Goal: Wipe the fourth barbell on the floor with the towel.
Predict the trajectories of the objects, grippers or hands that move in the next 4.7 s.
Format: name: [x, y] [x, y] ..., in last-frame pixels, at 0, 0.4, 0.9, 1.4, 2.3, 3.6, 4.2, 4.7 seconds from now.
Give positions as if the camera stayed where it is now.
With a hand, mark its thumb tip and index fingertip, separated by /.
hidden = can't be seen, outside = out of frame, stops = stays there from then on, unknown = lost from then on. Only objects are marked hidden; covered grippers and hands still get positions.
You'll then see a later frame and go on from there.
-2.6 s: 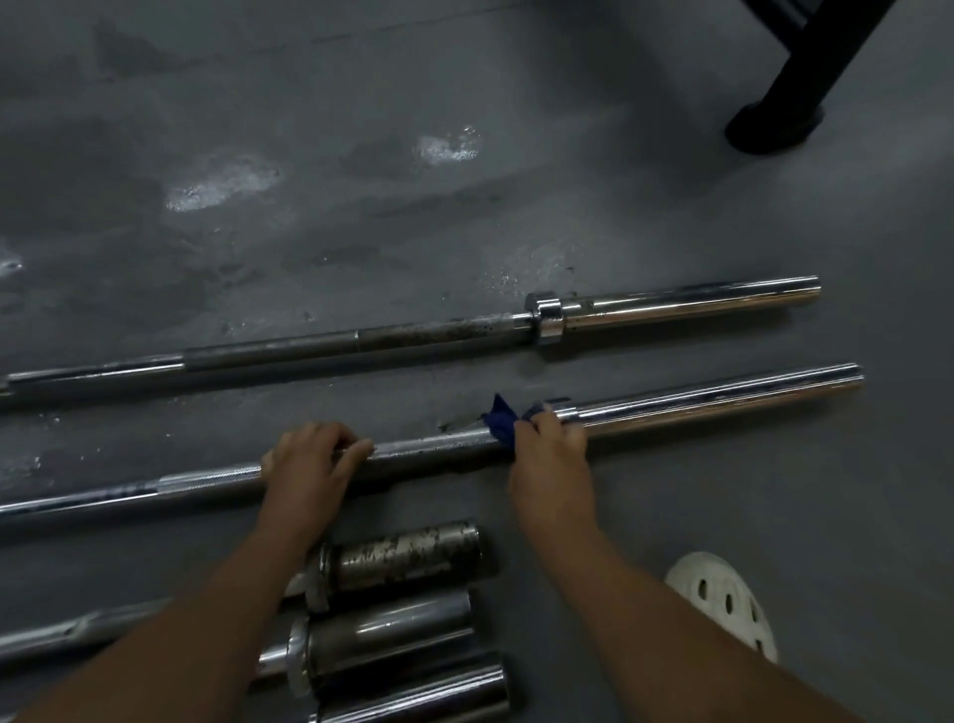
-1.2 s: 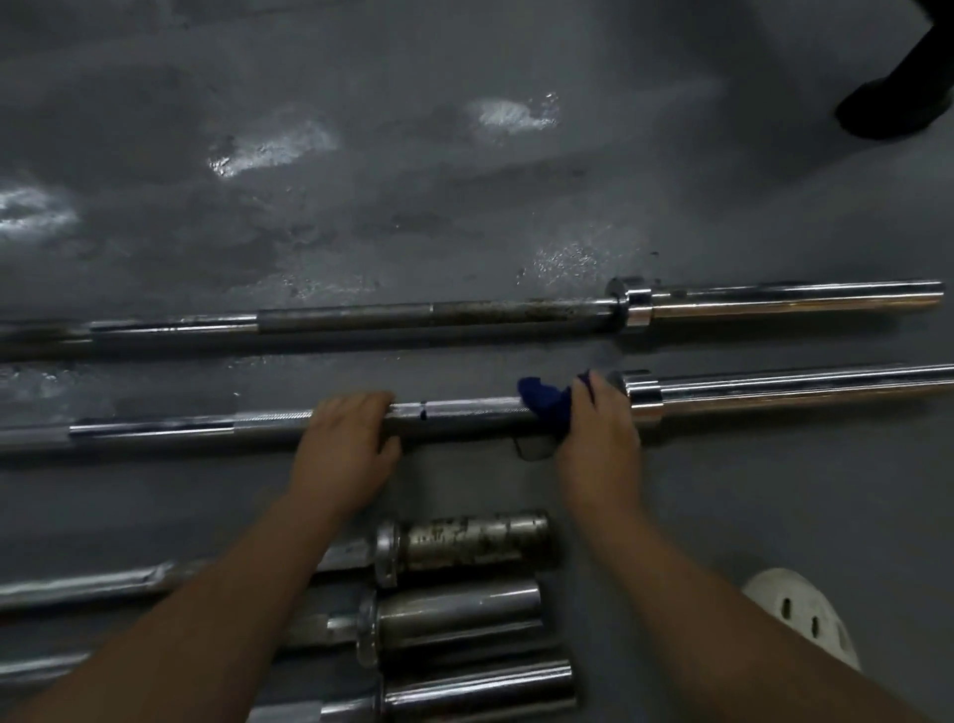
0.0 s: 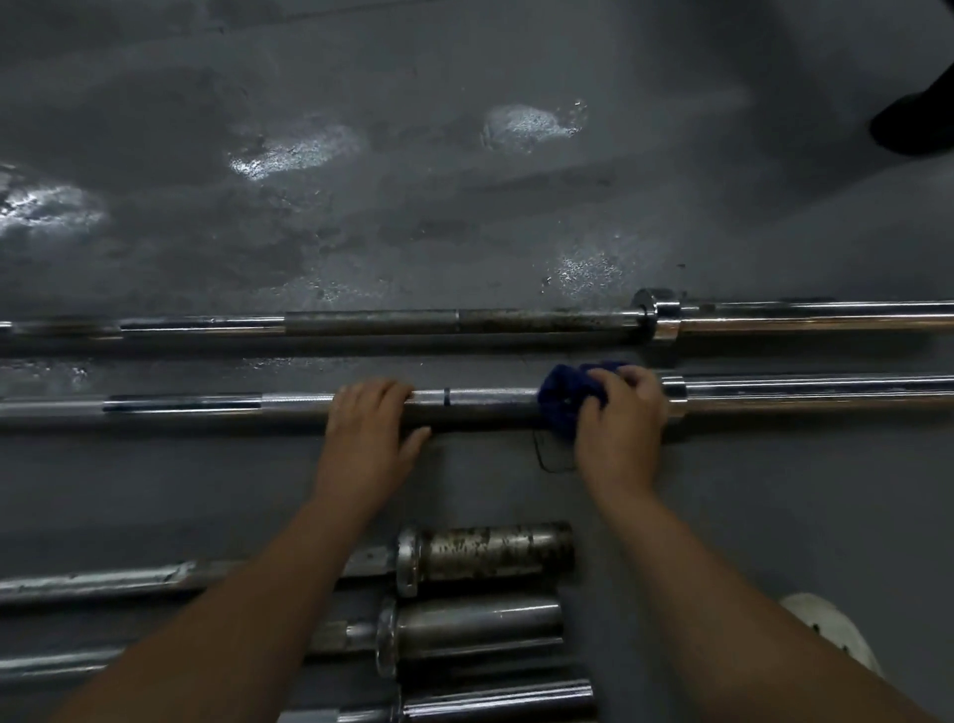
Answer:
blue towel: [571, 395] [571, 388] [448, 423] [518, 400] [586, 380] [507, 664] hidden [337, 569]
long shiny chrome barbell: [444, 401] [446, 400] [412, 415] [445, 432] [441, 401] [182, 406] stops
left hand: [420, 430]/[406, 396] [411, 438]/[405, 385] [408, 446]/[408, 405] [418, 448]/[408, 419] [417, 403]/[398, 391] [331, 672]/[261, 527] outside [151, 636]/[128, 519]
right hand: [592, 402]/[589, 376] [600, 411]/[601, 373] [454, 420]/[468, 414] [541, 414]/[527, 391] [586, 416]/[589, 376] [565, 682]/[557, 674] unknown

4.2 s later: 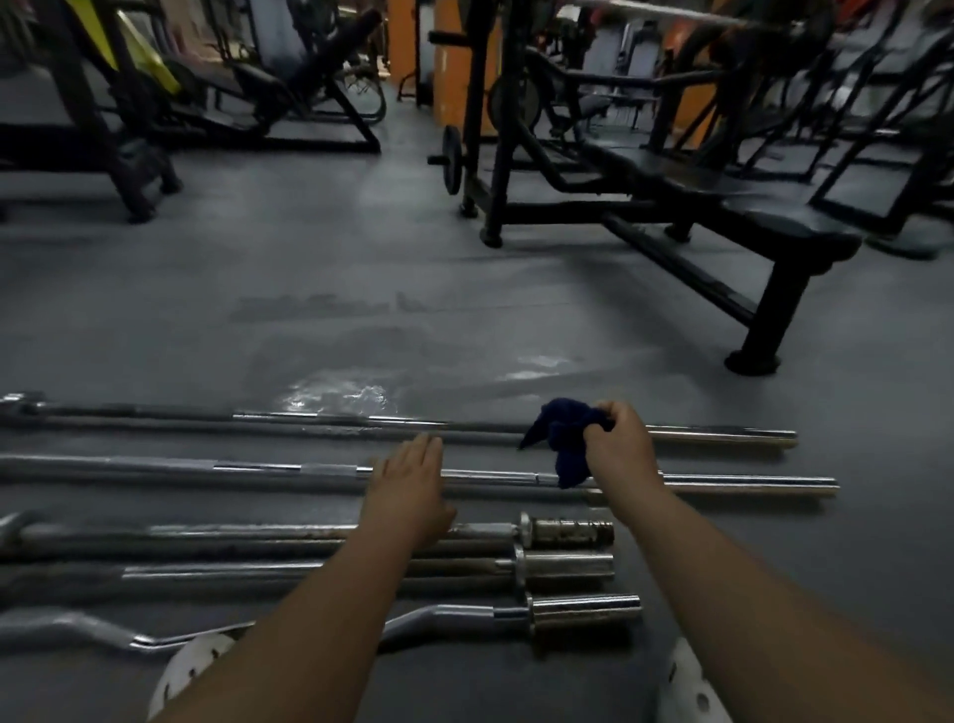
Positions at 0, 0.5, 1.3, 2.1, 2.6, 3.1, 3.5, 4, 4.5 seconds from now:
blue towel: [566, 434] [517, 468] [486, 467] [504, 453] [476, 461] [459, 474] [474, 475] [514, 472] [511, 463]
long shiny chrome barbell: [335, 473] [335, 473] [378, 503] [381, 491] [377, 485] [370, 502] [369, 498] [376, 484] [386, 471]
left hand: [452, 497]/[437, 432] [432, 504]/[421, 461] [455, 506]/[453, 463] [406, 490]/[406, 456] [415, 486]/[415, 461] [415, 497]/[420, 472] [425, 511]/[417, 480] [444, 489]/[429, 462] [447, 472]/[435, 445]
right hand: [594, 431]/[585, 415] [533, 467]/[527, 458] [479, 486]/[483, 467] [504, 467]/[509, 459] [485, 464]/[484, 453] [466, 480]/[465, 465] [481, 477]/[484, 464] [522, 474]/[524, 461] [519, 468]/[519, 453]

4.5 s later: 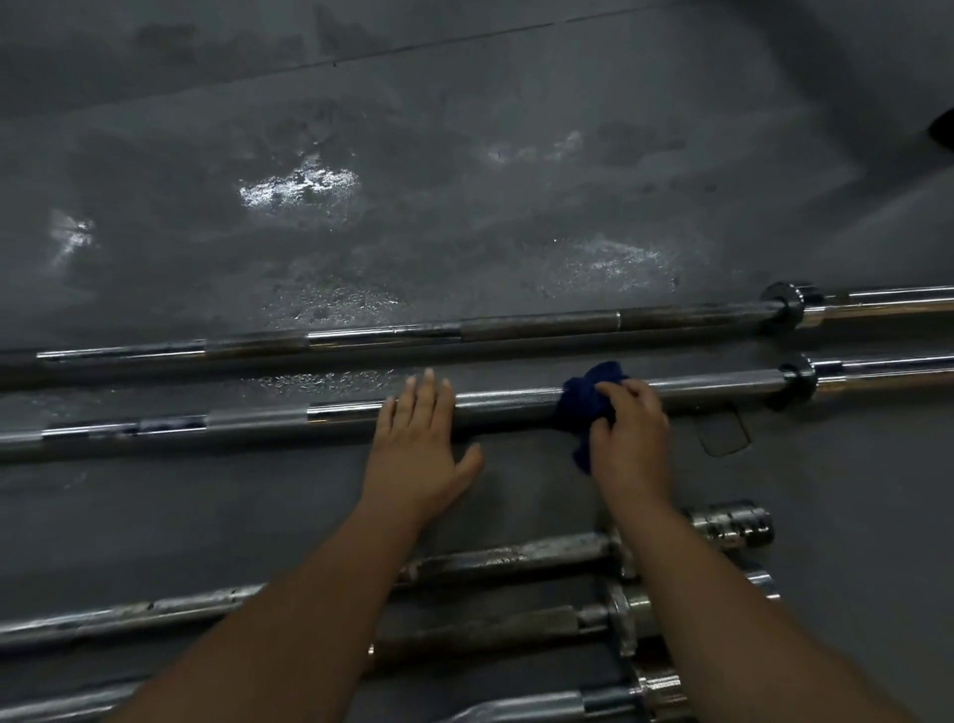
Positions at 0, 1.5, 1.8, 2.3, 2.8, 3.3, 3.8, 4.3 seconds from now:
blue towel: [587, 405] [610, 440] [499, 444] [596, 457] [622, 657] hidden [497, 562] [496, 466]
long shiny chrome barbell: [365, 411] [358, 452] [360, 471] [319, 465] [237, 482] [237, 482] [237, 482] [250, 471]
left hand: [476, 449]/[443, 380] [447, 490]/[452, 433] [449, 500]/[451, 457] [391, 509]/[377, 422] [321, 695]/[295, 569] outside [230, 618]/[211, 511] [284, 507]/[272, 432]
right hand: [606, 418]/[601, 384] [624, 427]/[638, 423] [501, 466]/[490, 428] [595, 477]/[605, 440] [616, 679]/[635, 634] unknown

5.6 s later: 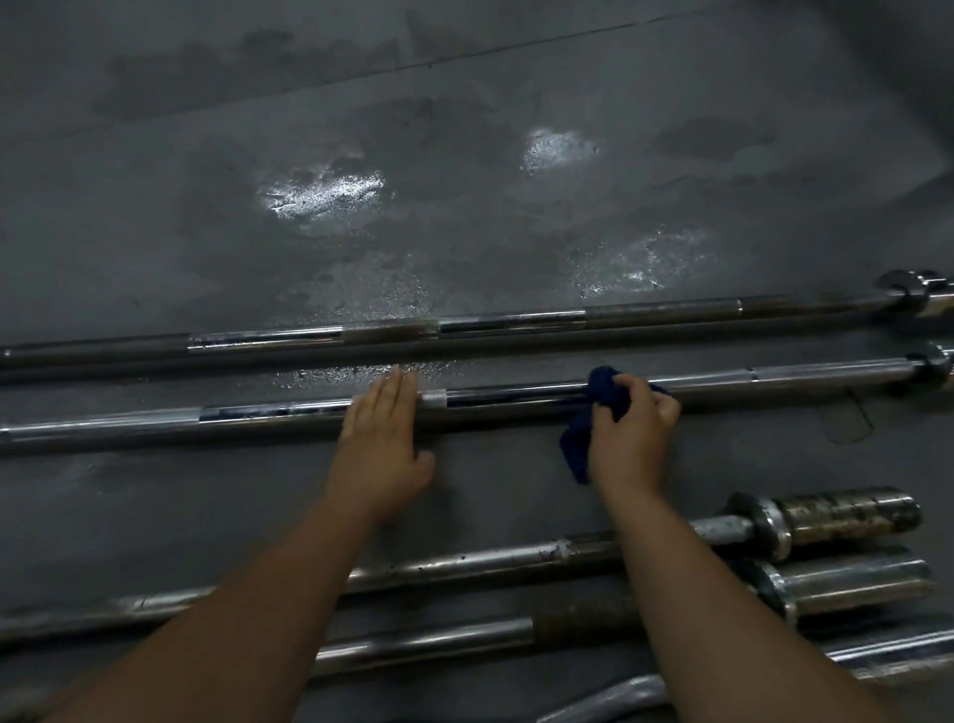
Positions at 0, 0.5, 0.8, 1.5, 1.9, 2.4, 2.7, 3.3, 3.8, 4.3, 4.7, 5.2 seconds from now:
blue towel: [593, 413] [541, 388] [549, 390] [454, 457] [492, 467] [544, 423] [470, 390] [504, 406] [539, 416] [469, 456] [453, 480] [485, 466]
long shiny chrome barbell: [400, 402] [399, 388] [399, 392] [402, 463] [402, 488] [401, 431] [402, 396] [400, 389] [401, 428] [402, 457] [401, 480] [400, 487]
left hand: [427, 455]/[408, 368] [428, 457]/[407, 367] [421, 454]/[410, 378] [432, 502]/[422, 447] [445, 538]/[429, 469] [437, 452]/[416, 389] [443, 447]/[413, 373] [441, 436]/[414, 369] [441, 474]/[432, 419] [431, 492]/[437, 436] [435, 507]/[432, 479] [441, 481]/[445, 449]
right hand: [602, 405]/[610, 380] [545, 401]/[550, 370] [560, 379]/[572, 358] [467, 465]/[459, 438] [494, 479]/[495, 453] [557, 438]/[543, 402] [485, 415]/[471, 379] [507, 397]/[521, 391] [520, 440]/[534, 401] [486, 463]/[479, 429] [468, 481]/[461, 457] [499, 488]/[496, 456]

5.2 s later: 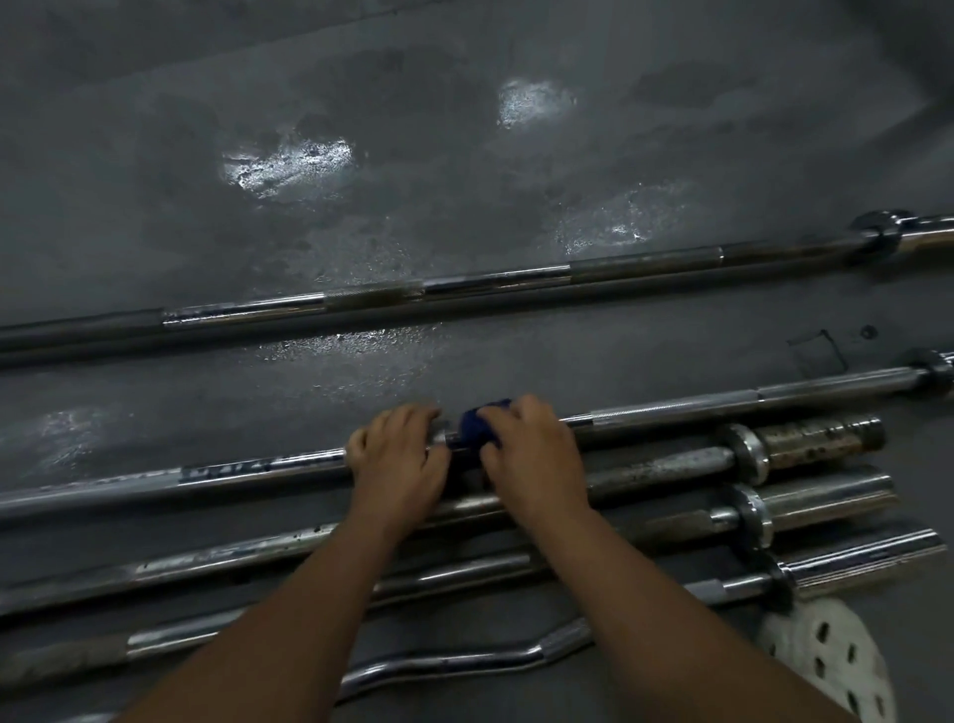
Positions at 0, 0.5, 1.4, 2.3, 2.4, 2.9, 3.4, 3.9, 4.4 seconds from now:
blue towel: [480, 425] [518, 390] [527, 385] [445, 396] [548, 388] [588, 390] [560, 465] [565, 618] outside
long shiny chrome barbell: [396, 450] [393, 400] [392, 373] [395, 425] [397, 434] [394, 448] [381, 467] stops
left hand: [437, 441]/[438, 412] [431, 467]/[420, 392] [439, 421]/[418, 350] [430, 459]/[431, 409] [421, 480]/[433, 420] [431, 497]/[430, 421] [415, 524]/[394, 422] [243, 716]/[195, 554] outside/[120, 641]
right hand: [495, 445]/[490, 414] [528, 410]/[517, 369] [528, 386]/[542, 371] [472, 404]/[465, 375] [572, 392]/[571, 373] [597, 413]/[591, 373] [562, 459]/[572, 432] [588, 671]/[627, 557] outside/[621, 717]

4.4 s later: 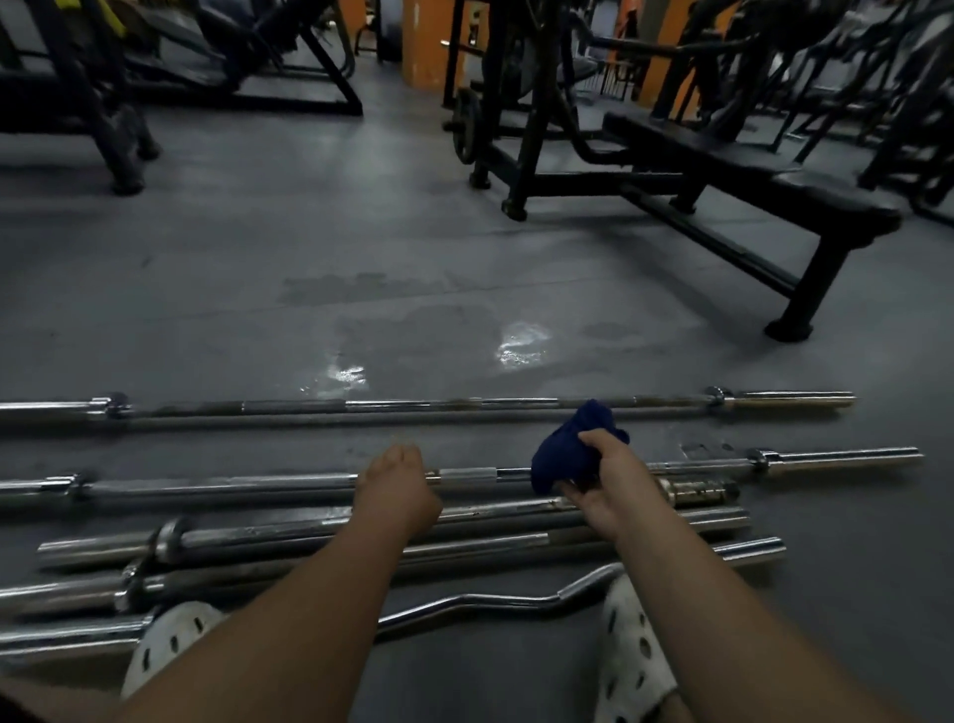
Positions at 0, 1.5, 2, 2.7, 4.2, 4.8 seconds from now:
blue towel: [571, 449] [446, 447] [482, 441] [496, 459] [480, 434] [455, 433]
long shiny chrome barbell: [467, 476] [469, 476] [469, 473] [467, 485] [467, 445] [467, 444]
left hand: [425, 494]/[413, 452] [361, 470]/[353, 454] [340, 487]/[335, 462] [329, 518]/[331, 480] [353, 446]/[339, 430] [354, 443]/[341, 431]
right hand: [574, 439]/[585, 437] [446, 470]/[445, 451] [470, 456]/[475, 444] [496, 476]/[499, 459] [478, 439]/[481, 425] [448, 447]/[451, 436]

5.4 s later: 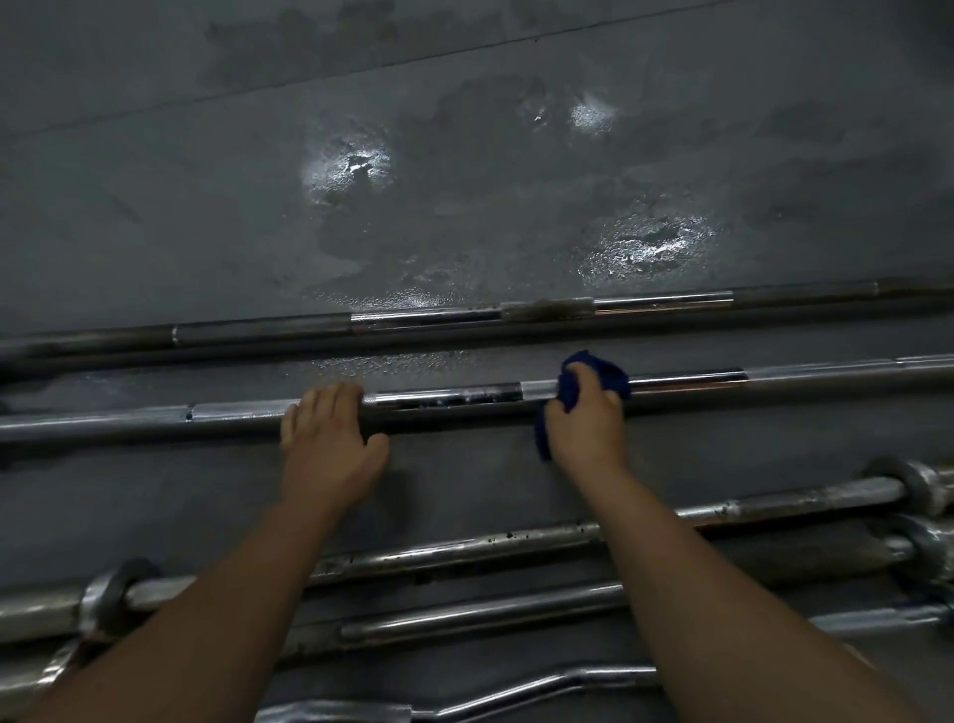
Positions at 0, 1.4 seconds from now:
blue towel: [583, 386] [493, 461]
long shiny chrome barbell: [563, 389] [570, 455]
left hand: [376, 437]/[359, 400] [356, 502]/[362, 436]
right hand: [560, 398]/[574, 363] [496, 470]/[501, 431]

